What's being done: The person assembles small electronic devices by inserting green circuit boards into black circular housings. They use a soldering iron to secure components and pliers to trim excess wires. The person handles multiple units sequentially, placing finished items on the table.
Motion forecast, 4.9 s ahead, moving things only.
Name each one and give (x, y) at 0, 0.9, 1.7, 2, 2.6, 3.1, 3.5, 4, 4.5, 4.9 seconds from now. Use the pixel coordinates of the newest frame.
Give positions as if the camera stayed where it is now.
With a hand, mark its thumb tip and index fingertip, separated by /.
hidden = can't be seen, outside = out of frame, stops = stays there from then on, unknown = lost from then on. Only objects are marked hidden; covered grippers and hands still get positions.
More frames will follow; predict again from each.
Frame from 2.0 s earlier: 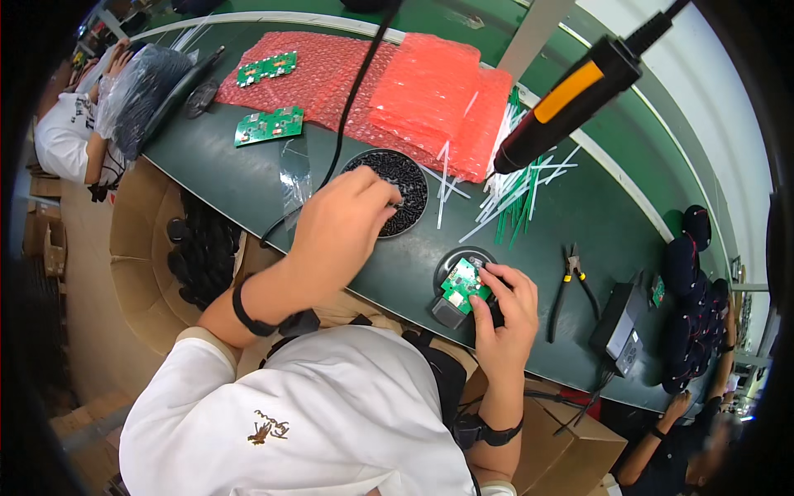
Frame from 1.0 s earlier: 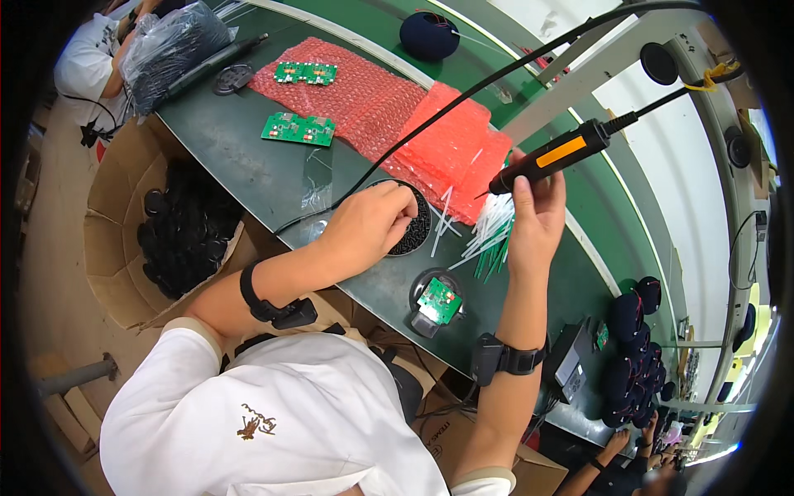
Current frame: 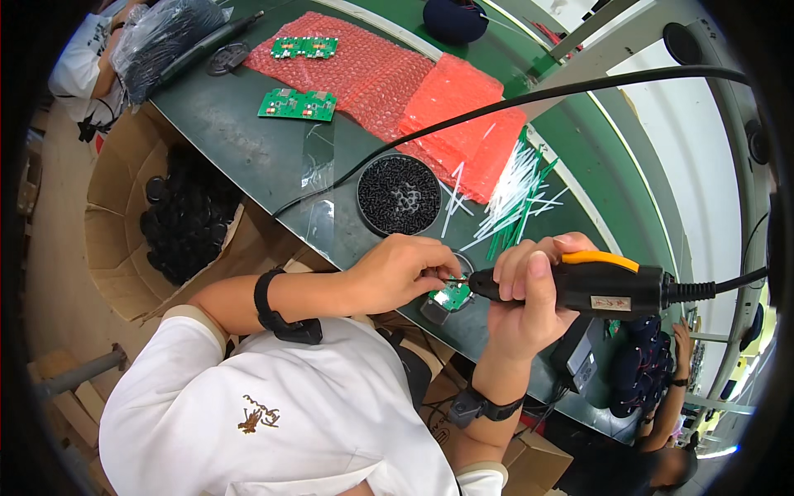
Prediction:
black and orange electric screwdriver: (573, 286) (561, 270) (550, 267) (548, 258) (599, 144) stops
green circuit board: (452, 293) (454, 288) (453, 287) (452, 285) (451, 303) (613, 267) (612, 219) (614, 321) (619, 326) (626, 331)
black circular housing: (448, 288) (450, 290) (449, 290) (448, 286) (454, 303) (614, 270) (610, 220) (612, 325) (617, 328) (624, 332)
left hand: (438, 286)/(454, 272) (444, 285)/(465, 257) (446, 285)/(463, 256) (441, 286)/(457, 251) (434, 296)/(454, 266) (423, 286)/(437, 278) (423, 281)/(431, 279) (429, 290)/(434, 289) stops
right hand: (529, 255)/(565, 234) (518, 235)/(548, 218) (500, 237)/(533, 231) (490, 229)/(523, 218) (479, 300)/(467, 303) (603, 287)/(600, 283) (605, 234)/(600, 230) (616, 334)/(609, 333) (614, 277)/(619, 280) (555, 130)/(569, 109)

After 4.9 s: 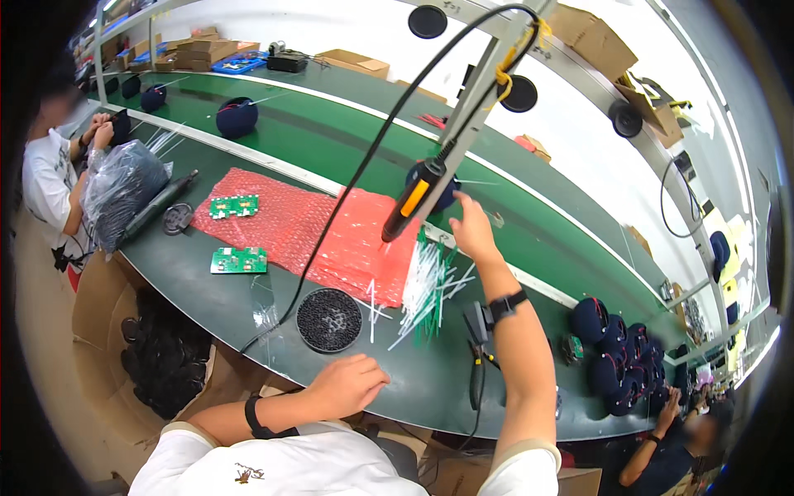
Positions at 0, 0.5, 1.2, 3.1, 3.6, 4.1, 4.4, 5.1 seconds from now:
black and yellow cutting pliers: (479, 360) (479, 360) (479, 360) (455, 425) (452, 423) (452, 421) (453, 420) (483, 367)
navy spherical speaker shell: (431, 186) (455, 205) (430, 383) (434, 378) (431, 378) (428, 376) (426, 376) (427, 390)
left hand: (381, 388)/(384, 383) (384, 390)/(387, 383) (408, 419)/(423, 384) (437, 406)/(478, 384) (438, 406)/(477, 385) (438, 407)/(478, 385) (438, 407)/(477, 387) (436, 359)/(453, 334)
right hand: (451, 217)/(457, 193) (470, 232)/(482, 209) (439, 416)/(460, 390) (442, 427)/(456, 413) (439, 425)/(452, 410) (439, 424)/(450, 408) (441, 423)/(452, 408) (477, 375)/(497, 360)

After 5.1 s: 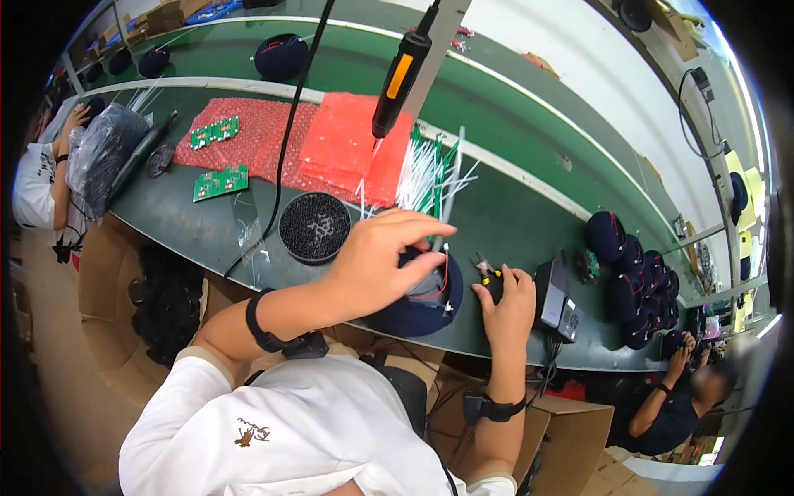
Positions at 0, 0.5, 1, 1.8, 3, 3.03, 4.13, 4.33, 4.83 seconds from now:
navy spherical speaker shell: (416, 291) (454, 267) (503, 131) (555, 153) stops
navy spherical speaker shell: (280, 57) (280, 57) (280, 57) (280, 57) (280, 57) (280, 57) (361, 74) (354, 72) (212, 134)
bunch of white and green zip tie offcuts: (429, 177) (429, 177) (429, 177) (402, 167) (401, 205) (403, 206) (405, 191) stops
left hand: (432, 260)/(449, 230) (369, 270)/(380, 251) (401, 246)/(407, 238) (376, 212)/(373, 199) (369, 205)/(370, 183) (369, 203)/(370, 181) (351, 91)/(358, 69) (357, 95)/(362, 67) (218, 206)/(184, 169)
right hand: (484, 286)/(505, 270) (458, 310)/(490, 284) (505, 139)/(525, 135) (384, 170)/(441, 161) (402, 184)/(423, 180) (405, 184)/(425, 180) (426, 215)/(430, 199) (431, 213)/(432, 199) (452, 224)/(461, 220)

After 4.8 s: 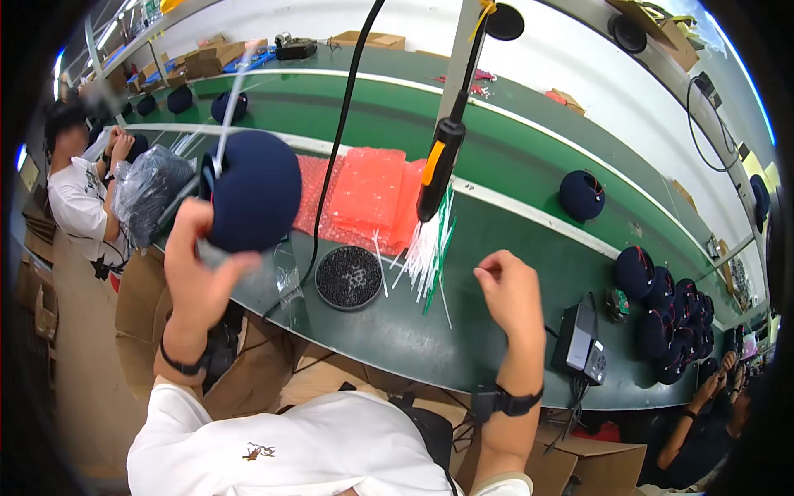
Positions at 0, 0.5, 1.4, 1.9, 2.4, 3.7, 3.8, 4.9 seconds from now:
black and yellow cutting pliers: (517, 325) (513, 331) (475, 378) (474, 375) (475, 375) (496, 338) stops
navy spherical speaker shell: (249, 190) (423, 335) (417, 330) (416, 331) (417, 331) (423, 335) (423, 335) (528, 164)
left hand: (256, 255)/(224, 221) (404, 380)/(424, 358) (444, 376)/(474, 349) (449, 370)/(471, 350) (450, 371)/(471, 349) (436, 259)/(430, 251) (435, 259)/(429, 250) (412, 363)/(414, 357)
right hand: (479, 273)/(488, 268) (513, 346)/(528, 335) (466, 384)/(479, 366) (461, 380)/(473, 366) (464, 379)/(475, 364) (476, 360)/(506, 327) (458, 374)/(489, 332) (528, 177)/(547, 166)

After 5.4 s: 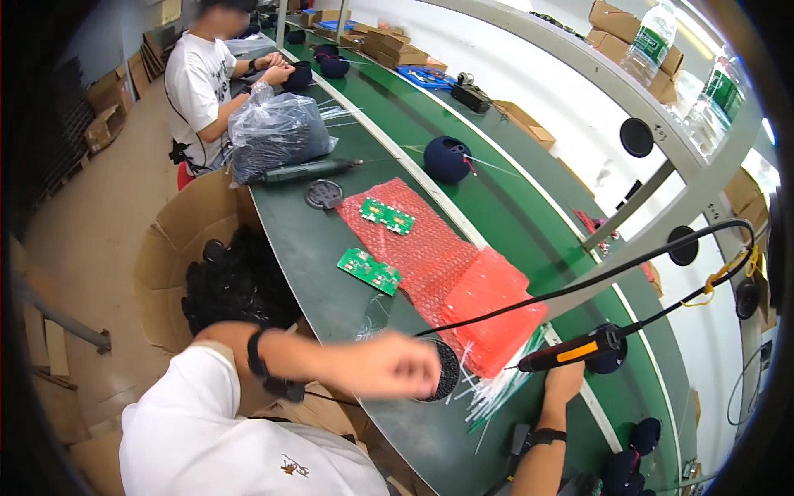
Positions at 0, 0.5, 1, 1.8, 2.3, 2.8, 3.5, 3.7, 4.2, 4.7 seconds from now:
black and yellow cutting pliers: (515, 488) (515, 488) (515, 488) (515, 488) (515, 488) (515, 488) outside outside outside outside
navy spherical speaker shell: (447, 160) (451, 164) (455, 184) (448, 454) (462, 457) (465, 456) (457, 451) (454, 449) stops
left hand: (431, 390)/(432, 385) (450, 182)/(460, 161) (446, 224)/(452, 182) (419, 489)/(452, 472) (445, 488)/(479, 480) (445, 484)/(476, 477) (452, 484)/(479, 480) (451, 483)/(477, 479) (452, 484)/(477, 480) (458, 489)/(476, 481)
right hand: (561, 353)/(569, 354) (562, 352)/(569, 355) (562, 357)/(565, 358) (506, 485)/(539, 484) (464, 488)/(512, 490) (444, 481)/(492, 474) outside outside/(474, 492) outside/(473, 483) (452, 494)/(474, 481)

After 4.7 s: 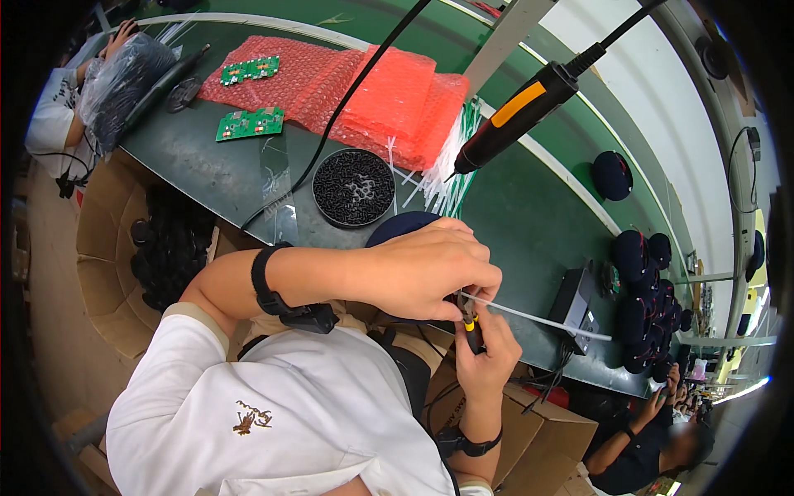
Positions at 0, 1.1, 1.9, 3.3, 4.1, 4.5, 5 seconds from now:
black and yellow cutting pliers: (471, 325) hidden (513, 277) stops
navy spherical speaker shell: (412, 263) (468, 258) (544, 100) (564, 119) stops
green circuit board: (267, 122) (267, 122) (272, 116) (395, 257) (491, 285) (449, 277) (424, 277)
green circuit board: (233, 125) (233, 125) (239, 127) (259, 122) stops
black circular housing: (182, 94) (182, 94) (182, 94) hidden (416, 268) stops
left hand: (459, 318)/(473, 299) (444, 194)/(446, 176) (252, 131)/(243, 117) (197, 97)/(193, 91) (416, 325)/(428, 293) (435, 288)/(438, 254) (399, 314)/(421, 251)
right hand: (460, 327)/(475, 300) (462, 312)/(503, 286) (560, 101)/(576, 95) (391, 263)/(400, 232) (491, 291)/(508, 265) (453, 290)/(472, 266) (444, 275)/(444, 265)

